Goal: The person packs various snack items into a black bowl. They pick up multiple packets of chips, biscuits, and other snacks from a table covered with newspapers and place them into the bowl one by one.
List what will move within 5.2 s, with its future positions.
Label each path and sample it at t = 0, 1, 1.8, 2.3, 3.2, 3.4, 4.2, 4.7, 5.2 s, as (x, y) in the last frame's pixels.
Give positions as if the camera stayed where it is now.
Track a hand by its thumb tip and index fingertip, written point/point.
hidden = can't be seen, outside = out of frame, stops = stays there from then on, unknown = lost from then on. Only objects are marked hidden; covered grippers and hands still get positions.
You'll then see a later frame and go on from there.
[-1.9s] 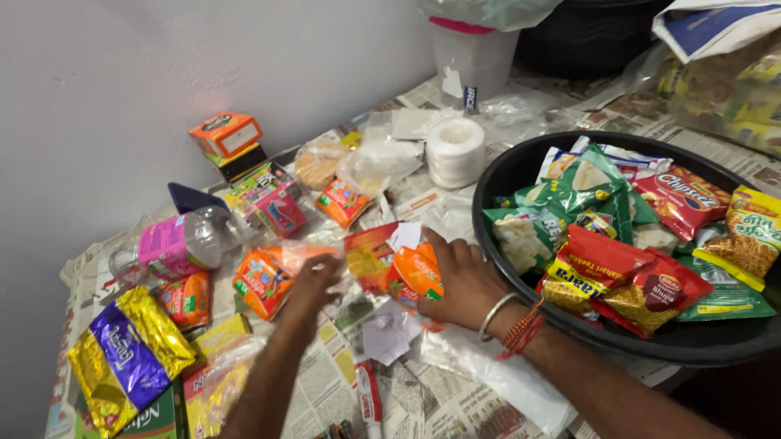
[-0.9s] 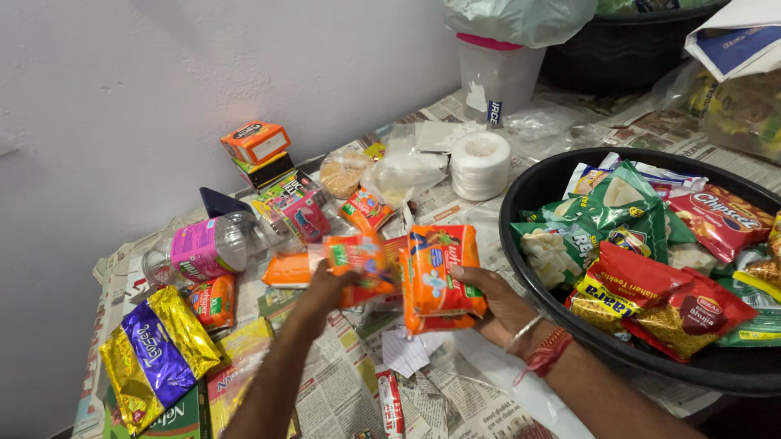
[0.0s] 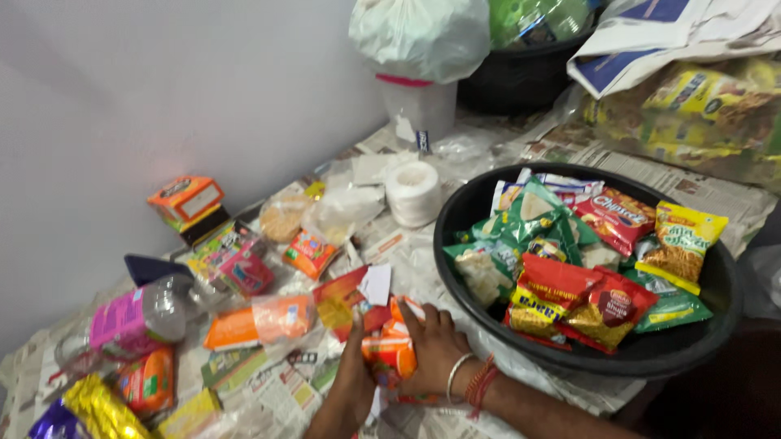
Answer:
pair of orange Whisper packs: (393, 344) (418, 325) (419, 220) (455, 204) (467, 240) (474, 255) stops
orange Whisper pack: (384, 366) (405, 275) (413, 256) (432, 230) (462, 227) (459, 231) stops
orange Whisper pack: (146, 380) (146, 380) (146, 380) (146, 380) (146, 380) (146, 380) (146, 380) (146, 380) (140, 362)
long orange pack: (259, 323) (259, 323) (259, 323) (259, 323) (259, 323) (259, 323) (268, 336) (293, 319) (273, 398)
green snack packet: (481, 271) (481, 271) (481, 271) (521, 305) (527, 317) (522, 317) (553, 293) stops
green snack packet: (535, 219) (535, 219) (545, 217) (552, 230) (564, 241) (550, 243) (540, 243) stops
red and yellow namkeen packet: (545, 298) (545, 298) (545, 298) (566, 347) (581, 353) stops
red bhujia packet: (610, 310) (610, 310) (610, 310) (592, 319) hidden hidden (599, 319) stops
left hand: (356, 318)/(396, 331) (404, 321)/(393, 286) (413, 211)/(387, 192) (455, 197)/(417, 176) (492, 275)/(487, 237) (478, 265)/(467, 233) (258, 337)/(248, 324) (293, 352)/(278, 340) (188, 356)/(169, 359)
right hand: (398, 394)/(402, 298) (437, 301)/(429, 280) (462, 253)/(468, 240) (508, 284)/(483, 276) (496, 276)/(488, 233) (489, 266)/(484, 229) (385, 336)/(376, 303) (307, 276)/(308, 249) (310, 279)/(325, 243)

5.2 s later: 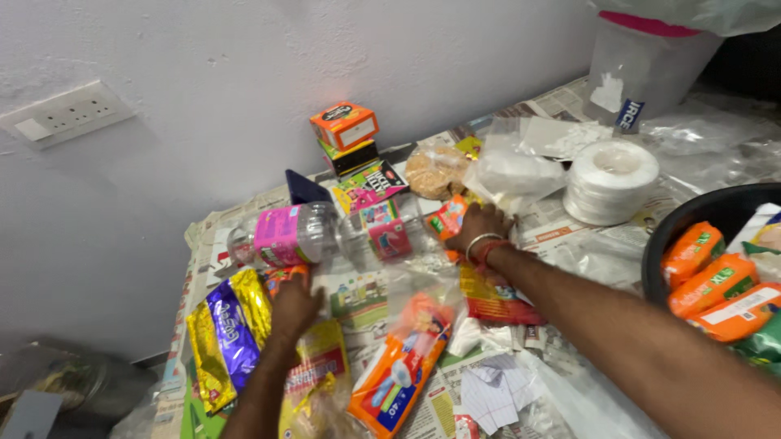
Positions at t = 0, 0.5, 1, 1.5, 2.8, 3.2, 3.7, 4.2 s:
orange Whisper pack: (451, 222) (501, 263) (521, 319) (551, 328) outside (753, 380) (763, 380) outside
orange Whisper pack: (288, 280) (332, 310) (415, 303) (546, 401) outside (736, 417) outside outside
long orange pack: (403, 363) (403, 363) (403, 363) (403, 363) (403, 363) (403, 363) (403, 363) (415, 390)
left hand: (321, 282)/(304, 277) (345, 301)/(306, 288) (408, 283)/(396, 266) (569, 341)/(518, 279) outside/(758, 278) outside/(726, 287) (601, 324)/(577, 269) (414, 401)/(383, 382)
right hand: (448, 245)/(474, 210) (505, 255)/(507, 260) (542, 300)/(506, 306) (594, 303)/(549, 283) outside outside outside outside/(584, 354)

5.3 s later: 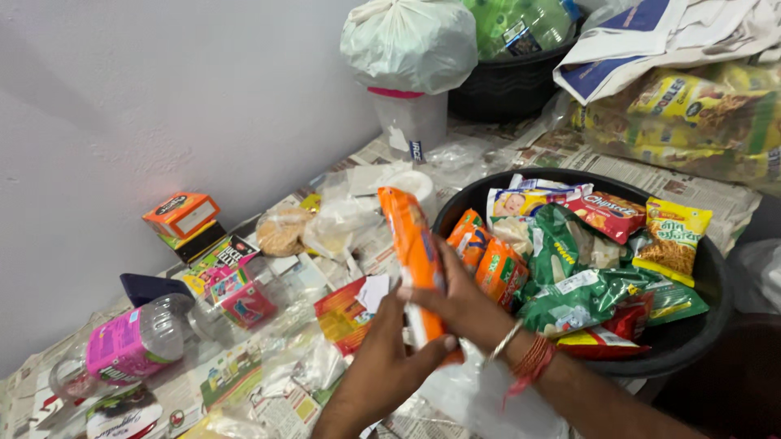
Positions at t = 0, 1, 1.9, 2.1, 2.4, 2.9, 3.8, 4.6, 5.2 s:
long orange pack: (419, 271) (464, 222) (497, 235) stops
flat red and yellow packet: (347, 316) (347, 316) (347, 316) (344, 322) (314, 322) (290, 339) (297, 338) stops
white plastic carry bag: (488, 396) (488, 396) (488, 396) (488, 396) (488, 396) (447, 395) (352, 435) outside outside
small clear plastic bag: hidden hidden hidden hidden hidden hidden (368, 314) (408, 333) (378, 331)
left hand: (444, 347)/(417, 292) (381, 361)/(371, 341) (364, 373)/(349, 366) (353, 337)/(343, 330) (302, 328)/(299, 323) (289, 346)/(282, 340) (341, 373)/(365, 361) (287, 393)/(291, 381) (309, 386)/(343, 365)
right hand: (404, 291)/(425, 230) (456, 227)/(456, 209) (422, 356)/(397, 334) (419, 360)/(404, 326) (433, 379)/(425, 330) (441, 351)/(436, 338) (394, 364)/(397, 326) (415, 321)/(416, 296) (393, 415)/(367, 413)

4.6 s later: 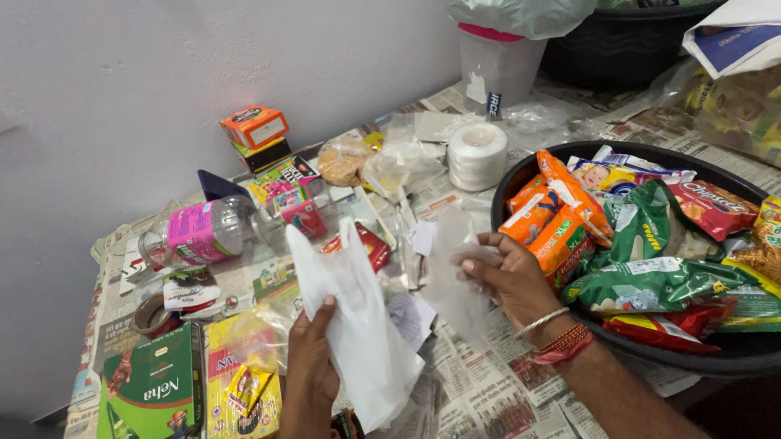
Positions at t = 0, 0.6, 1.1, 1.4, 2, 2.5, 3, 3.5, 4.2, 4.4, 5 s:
white plastic carry bag: (360, 329) (387, 328) (400, 329) (397, 325) (377, 347) (416, 328) (404, 328) (334, 325) (293, 327) (287, 322) (291, 306)
clear plastic pouch: hidden hidden hidden (440, 309) (450, 312) (446, 313) (452, 306) (468, 339) (455, 342) stops
small clear plastic bag: (458, 274) (432, 264) hidden hidden hidden hidden hidden hidden hidden hidden hidden
small clear plastic bag: hidden hidden hidden hidden hidden hidden hidden (388, 289) (387, 284) (390, 280) (361, 238)
left hand: (333, 300)/(337, 291) (354, 299)/(387, 289) (371, 295)/(388, 284) (352, 288)/(375, 283) (352, 316)/(336, 290) (365, 294)/(419, 300) (387, 307)/(409, 308) (314, 314)/(308, 294) (286, 325)/(273, 301) (279, 323)/(264, 300) (273, 300)/(287, 288)
right hand: (469, 263)/(472, 241) (435, 340)/(413, 331) (423, 360)/(418, 346) (435, 325)/(435, 316) (477, 267)/(462, 280) (473, 275)/(462, 276) (477, 270)/(472, 272) (475, 284)/(467, 253) (394, 269)/(403, 263) (403, 261)/(405, 256) (359, 262)/(356, 258)

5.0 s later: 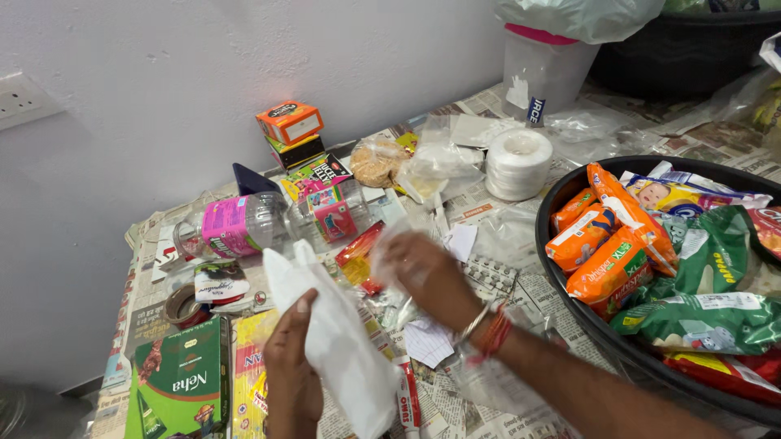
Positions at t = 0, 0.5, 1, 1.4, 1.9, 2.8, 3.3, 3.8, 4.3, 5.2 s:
flat red and yellow packet: (361, 257) (361, 257) (372, 257) (432, 258) (397, 318) (409, 345) (420, 369) stops
white plastic carry bag: (339, 339) (357, 348) (333, 345) (306, 331) (348, 322) (332, 318) (337, 325) (378, 319) (326, 315) (328, 321)
small clear plastic bag: (397, 250) (339, 312) (312, 317) hidden hidden hidden hidden hidden hidden hidden
small clear plastic bag: hidden hidden (403, 293) (457, 280) (437, 276) (415, 280) (438, 249) (382, 283) (305, 278) (309, 290)
clear plastic bag: (510, 234) (510, 234) (510, 234) (510, 234) (510, 234) (510, 234) (510, 234) (510, 234) (508, 238) (458, 252)
left hand: (303, 308)/(316, 296) (314, 321)/(313, 301) (292, 330)/(257, 299) (266, 315)/(267, 296) (337, 296)/(335, 286) (346, 305)/(326, 287) (342, 298)/(325, 284) (369, 292)/(380, 301) (284, 302)/(310, 313) (286, 307)/(308, 305)
right hand: (392, 275)/(389, 271) (374, 320)/(370, 310) (401, 262)/(413, 242) (465, 234)/(467, 228) (436, 322)/(429, 319) (418, 309)/(430, 282) (460, 247)/(463, 239) (390, 340)/(390, 319) (493, 271)/(502, 253) (483, 239)/(470, 242)

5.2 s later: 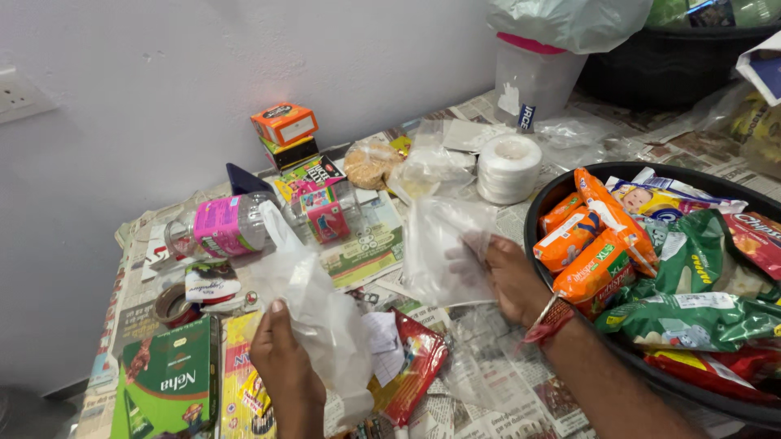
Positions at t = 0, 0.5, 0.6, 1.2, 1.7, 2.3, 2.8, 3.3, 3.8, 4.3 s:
white plastic carry bag: (317, 317) (267, 316) (290, 318) (407, 326) (378, 318) (26, 358) outside outside hidden hidden
clear plastic pouch: (486, 360) (486, 360) (486, 360) (486, 360) (486, 360) (486, 360) (486, 360) (486, 360) (486, 360) (505, 330)
clear plastic bag: (448, 250) (260, 313) (282, 309) hidden hidden hidden hidden hidden hidden hidden
crumpled clear wrapper: (289, 333) (289, 333) (289, 333) (289, 333) (289, 333) (281, 324) (286, 291) (392, 254) (440, 259) (458, 293)
lined paper scrap: (383, 346) (383, 346) (383, 346) (383, 346) (383, 346) (383, 346) (383, 346) (383, 346) (383, 346) (388, 313)
left hand: (276, 303)/(298, 302) (213, 322)/(233, 312) (252, 321)/(261, 308) (386, 302)/(339, 278) (371, 316)/(368, 293) (34, 365)/(3, 343) outside (80, 331)/(44, 320) (404, 324)/(414, 281) (422, 355)/(419, 330)
right hand: (473, 238)/(460, 242) (441, 319)/(446, 315) (417, 318)/(412, 296) (422, 319)/(429, 268) (396, 340)/(387, 302) (319, 381)/(307, 367) (333, 352)/(323, 311) (432, 308)/(428, 272) (464, 329)/(468, 279) (483, 345)/(480, 324)

